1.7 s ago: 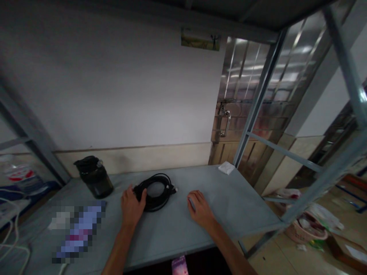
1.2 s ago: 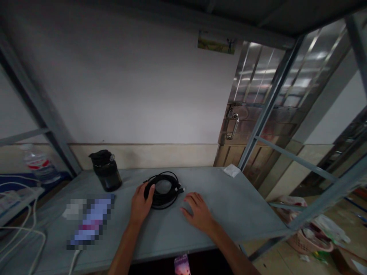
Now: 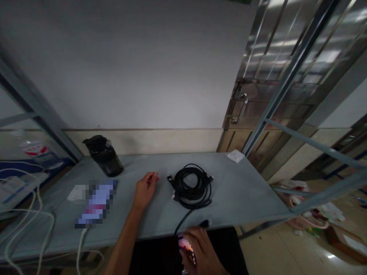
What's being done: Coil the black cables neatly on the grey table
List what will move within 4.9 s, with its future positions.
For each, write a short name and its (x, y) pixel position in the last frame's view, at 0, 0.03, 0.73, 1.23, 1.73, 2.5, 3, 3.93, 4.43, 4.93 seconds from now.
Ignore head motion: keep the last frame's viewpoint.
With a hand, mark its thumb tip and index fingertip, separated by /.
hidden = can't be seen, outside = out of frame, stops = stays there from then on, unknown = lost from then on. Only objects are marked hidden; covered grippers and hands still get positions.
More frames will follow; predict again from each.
bundle of coiled black cables: (192, 186) (192, 186) (185, 185) (182, 185) (186, 181) stops
left hand: (157, 174)/(158, 176) (157, 174)/(159, 176) (160, 175)/(159, 177) (161, 176)/(164, 179) (165, 178)/(165, 177) stops
right hand: (184, 250)/(180, 235) (184, 252)/(180, 238) (185, 184)/(188, 185) (177, 184)/(181, 186) (180, 199)/(180, 193) (184, 198)/(188, 188) (183, 239)/(179, 238) (194, 250)/(190, 245) (195, 254)/(189, 247) unknown

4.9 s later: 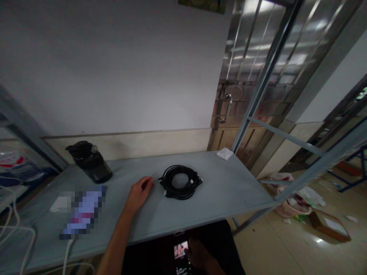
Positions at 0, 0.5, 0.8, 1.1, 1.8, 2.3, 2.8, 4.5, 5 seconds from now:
bundle of coiled black cables: (180, 182) (180, 182) (180, 182) (180, 182) (180, 182) (183, 179) (201, 171) (201, 174) (201, 174)
thick black cable: hidden hidden hidden hidden hidden hidden hidden (210, 130) (198, 148)

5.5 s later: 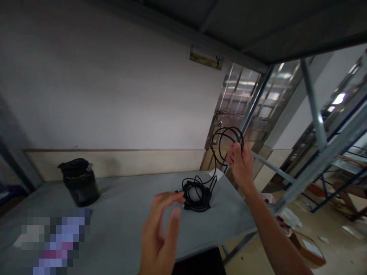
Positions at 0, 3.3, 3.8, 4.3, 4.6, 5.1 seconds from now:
thick black cable: (227, 145) (143, 250) (142, 221) (144, 206) (144, 204) (151, 200)
left hand: (188, 206)/(188, 195) (116, 244)/(129, 240) (124, 208)/(130, 205) (128, 203)/(120, 198) (122, 208)/(117, 200) (148, 211)/(140, 203)
right hand: (235, 143)/(232, 149) outside/(123, 274) (174, 228)/(171, 219) (197, 202)/(196, 192) (197, 202)/(196, 194) (207, 196)/(205, 196)

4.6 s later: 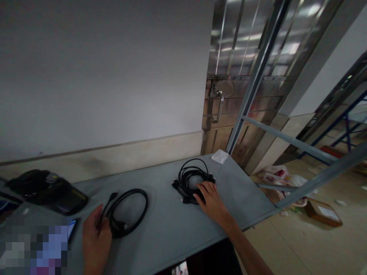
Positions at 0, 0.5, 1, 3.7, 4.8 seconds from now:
thick black cable: (126, 212) (127, 211) (120, 212) (115, 216) (115, 216)
thin black cable: hidden (205, 172) (207, 181) (160, 261) hidden
left hand: (108, 215)/(104, 205) (136, 216)/(130, 205) (137, 214)/(136, 207) unknown
right hand: (196, 195)/(195, 186) (207, 188)/(206, 186) (198, 197)/(201, 191) outside unknown

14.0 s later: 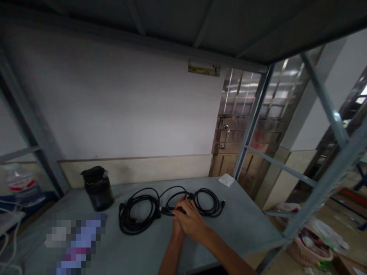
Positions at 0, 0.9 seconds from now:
right hand: (175, 217)/(170, 214) (193, 212)/(185, 201)

